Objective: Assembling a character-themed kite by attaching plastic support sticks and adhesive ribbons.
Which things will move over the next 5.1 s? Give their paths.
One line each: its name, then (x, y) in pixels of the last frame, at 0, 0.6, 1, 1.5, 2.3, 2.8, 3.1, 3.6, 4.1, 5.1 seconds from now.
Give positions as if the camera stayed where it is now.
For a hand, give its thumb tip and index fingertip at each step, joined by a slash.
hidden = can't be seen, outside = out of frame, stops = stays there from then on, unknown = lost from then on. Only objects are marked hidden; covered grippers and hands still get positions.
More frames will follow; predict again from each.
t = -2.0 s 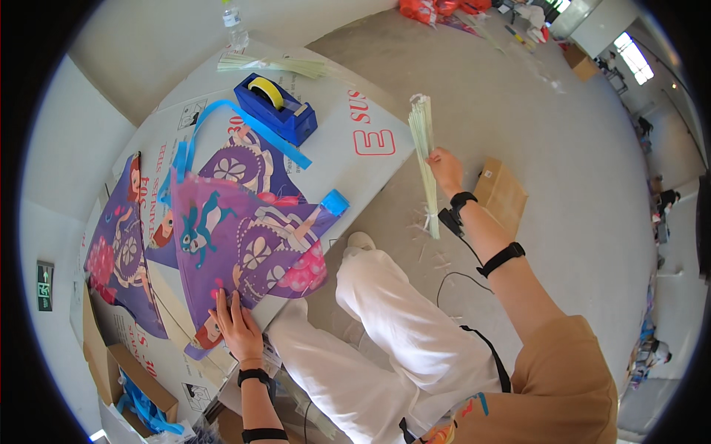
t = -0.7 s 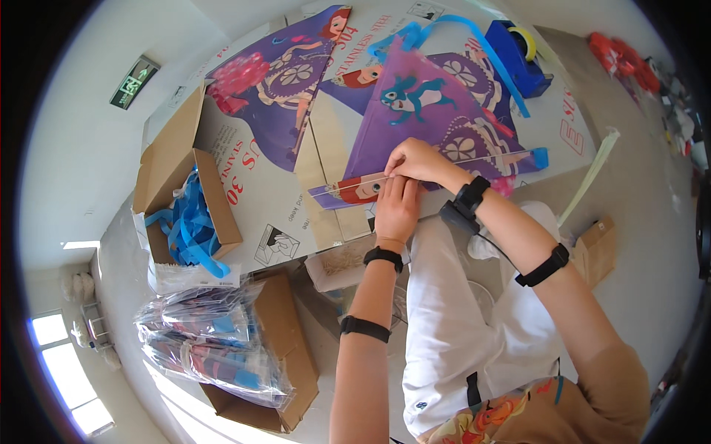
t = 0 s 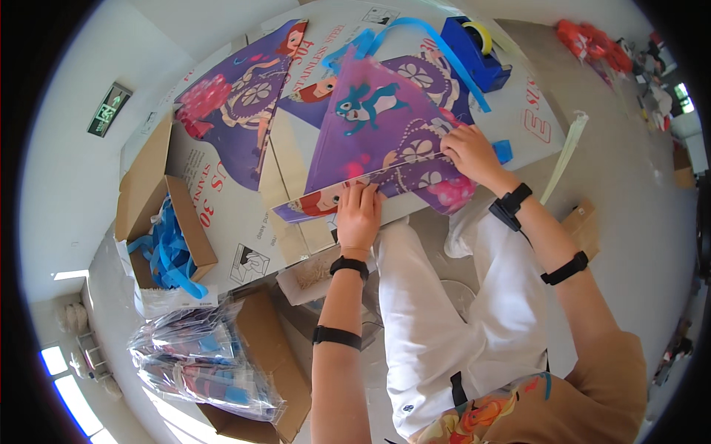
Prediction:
purple princess kite: (378, 139) (378, 139) (378, 139) (378, 139) (378, 139) (378, 139) (378, 139) (378, 139) (378, 139) (374, 158)
thin white plastic stick: (405, 164) (401, 178) (407, 175) (404, 176) (407, 178) (398, 181) (398, 179) (403, 179) (399, 181) (401, 184)
left hand: (375, 194)/(373, 185) (376, 195)/(375, 187) (370, 196)/(371, 187) (367, 198)/(369, 191) (365, 202)/(369, 193) (374, 197)/(374, 188) (377, 195)/(377, 186) (375, 195)/(377, 186) (377, 196)/(383, 177) (373, 207)/(387, 187)
right hand: (449, 153)/(447, 152) (442, 166)/(435, 165) (432, 169)/(428, 166) (470, 97)/(473, 91) (496, 72)/(504, 77) (412, 165)/(410, 167) (390, 182)/(398, 172) (393, 181)/(403, 176) (401, 174)/(399, 178) (335, 105)/(325, 102)

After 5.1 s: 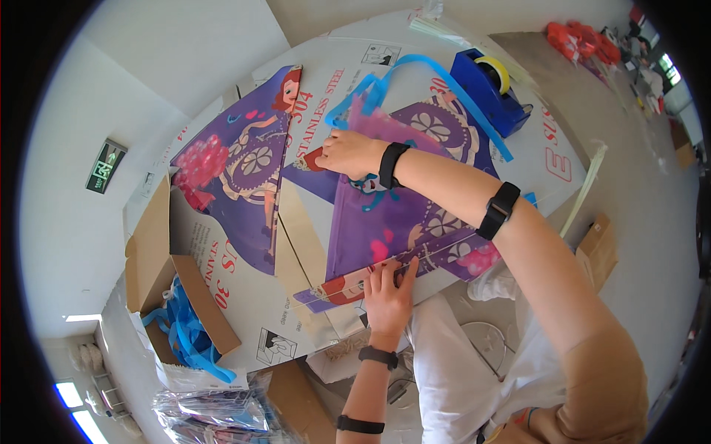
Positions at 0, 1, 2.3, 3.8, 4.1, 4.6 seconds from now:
purple princess kite: (394, 222) (404, 223) (417, 232) (435, 222) stops
thin white plastic stick: (428, 254) (428, 254) (429, 253) (446, 261) (452, 246) (448, 246)
long blue ribbon tail: (428, 62) (428, 62) (428, 62) (428, 62) (448, 177) (496, 119)
left hand: (400, 280)/(414, 260) (409, 277)/(410, 257) (392, 275)/(398, 255) (426, 254)/(430, 233) stops
right hand: (346, 165)/(335, 163) (360, 160)/(346, 164) (446, 220)/(440, 214) (446, 239)/(444, 232) (492, 179)/(496, 155) (542, 110)/(533, 99)

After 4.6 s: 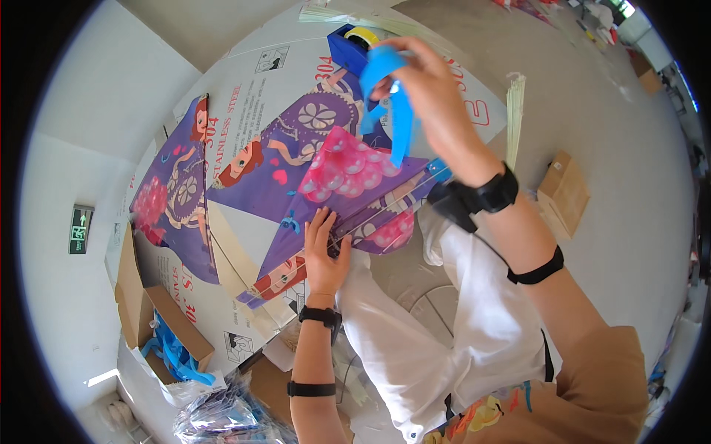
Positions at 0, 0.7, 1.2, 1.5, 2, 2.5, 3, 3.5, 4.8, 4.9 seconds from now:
purple princess kite: (344, 200) (349, 204) (352, 210) (351, 212) (348, 210) (351, 214) (348, 209) (344, 211) (345, 296) (353, 322)
thin white plastic stick: (361, 222) (361, 226) (357, 229) (359, 228) (349, 232) (355, 229) (352, 224) hidden hidden hidden
long blue ribbon tail: (387, 83) (334, 205) (347, 204) (348, 205) (343, 205) (351, 198) (349, 198) (345, 200) hidden hidden
left hand: (346, 234)/(335, 211) (291, 223)/(297, 207) (290, 225)/(287, 211) (295, 226)/(286, 213) (295, 230)/(274, 213) (334, 257)/(315, 226) (318, 254)/(315, 223) (304, 243)/(303, 235) (357, 340)/(325, 296) (364, 364)/(329, 311)
right hand: (385, 61)/(377, 53) (242, 259)/(232, 241) (376, 154)/(370, 149) (389, 156)/(375, 132) (358, 210)/(349, 204) (380, 183)/(374, 173) (387, 210)/(367, 188) (393, 195)/(379, 185) (413, 290)/(400, 284) (425, 315)/(413, 312)

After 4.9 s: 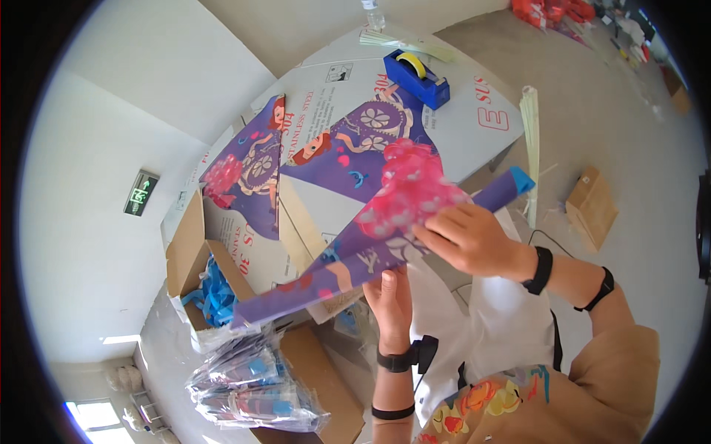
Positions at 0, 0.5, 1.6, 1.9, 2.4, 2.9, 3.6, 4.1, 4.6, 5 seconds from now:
purple princess kite: (383, 239) (397, 378) (405, 245) (541, 218) (539, 232) (374, 247) (559, 169) (352, 108) (464, 205) (435, 208)
clear plastic sleeve: hidden hidden hidden (379, 333) (386, 332) (319, 335) (385, 302) (403, 222) (406, 269) (404, 305)
left hand: (387, 272)/(368, 239) (421, 364)/(407, 334) (299, 347)/(309, 334) (386, 351)/(388, 348) (384, 345)/(384, 344) (321, 364)/(298, 358) (393, 355)/(393, 346) (386, 324)/(390, 305) (407, 308)/(410, 287) (404, 331)/(405, 318)
right hand: (436, 240)/(425, 231) (494, 350)/(521, 319) (512, 284)/(521, 279) (578, 286)/(583, 288) (583, 297)/(591, 301) (465, 317)/(445, 284) (578, 12)/(549, 18) (400, 125)/(401, 97) (553, 291)/(552, 283) (544, 313)/(541, 301)

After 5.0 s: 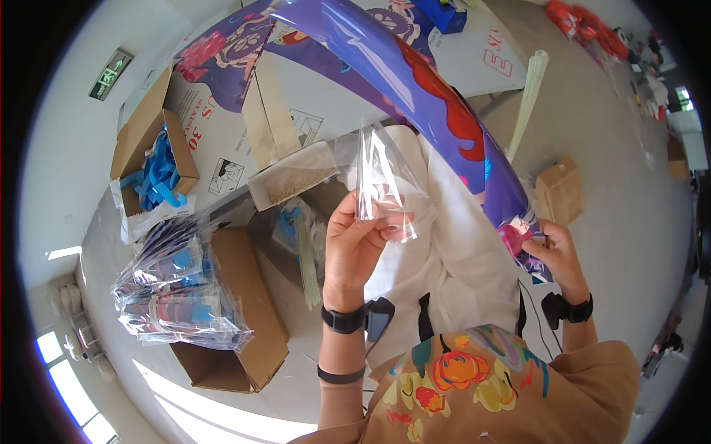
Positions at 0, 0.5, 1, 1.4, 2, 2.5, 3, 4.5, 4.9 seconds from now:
purple princess kite: (428, 100) (362, 135) (349, 140) (306, 217) (415, 261) (428, 271) (416, 252) (384, 229) (350, 191)
clear plastic sleeve: (378, 178) (370, 211) (377, 250) (340, 190) (296, 219) (273, 223) (281, 212) (261, 198) (240, 180)
left hand: (372, 210)/(377, 192) (398, 231)/(403, 226) (385, 277)/(382, 277) (375, 268)/(374, 246) (293, 249)/(283, 217) (269, 252)/(243, 219) (280, 250)/(254, 218) (297, 223)/(285, 213) (324, 222)/(312, 208)
right hand: (523, 242)/(519, 231) (445, 236)/(421, 229) (430, 226)/(412, 215) (410, 253)/(401, 233) (526, 301)/(516, 287) (534, 309)/(525, 301) (527, 304)/(518, 294) (495, 290)/(481, 288) (457, 263)/(445, 254)

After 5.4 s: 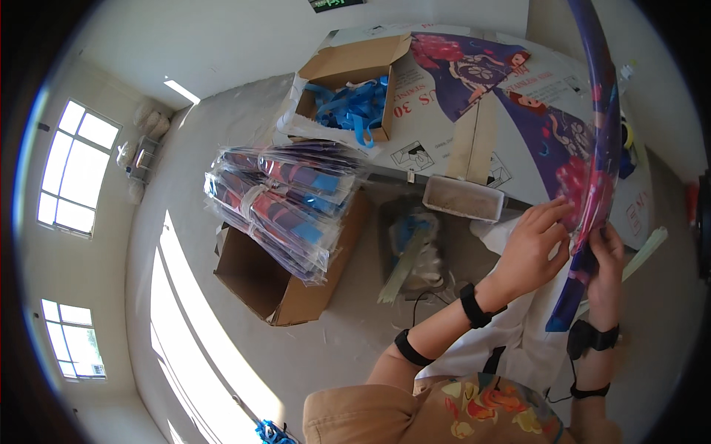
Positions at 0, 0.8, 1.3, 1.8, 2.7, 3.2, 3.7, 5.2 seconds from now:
purple princess kite: (601, 155) (540, 183) (517, 187) (583, 167) (574, 176) (573, 180) (575, 179) (588, 179)
clear plastic sleeve: (600, 133) (537, 178) (517, 191) (580, 172) (567, 189) (567, 189) (568, 191) (581, 195)
left hand: (566, 247)/(569, 240) (519, 262)/(517, 262) (512, 250)/(508, 250) (557, 275)/(553, 270) (535, 264)/(533, 263) (537, 274)/(542, 269) (539, 274)/(541, 268) (518, 265)/(527, 242)
right hand: (596, 225)/(588, 213) (538, 261)/(535, 251) (528, 304)/(519, 301) (571, 276)/(565, 271) (559, 265)/(548, 264) (542, 261)/(536, 266) (546, 264)/(548, 257) (570, 272)/(570, 266)

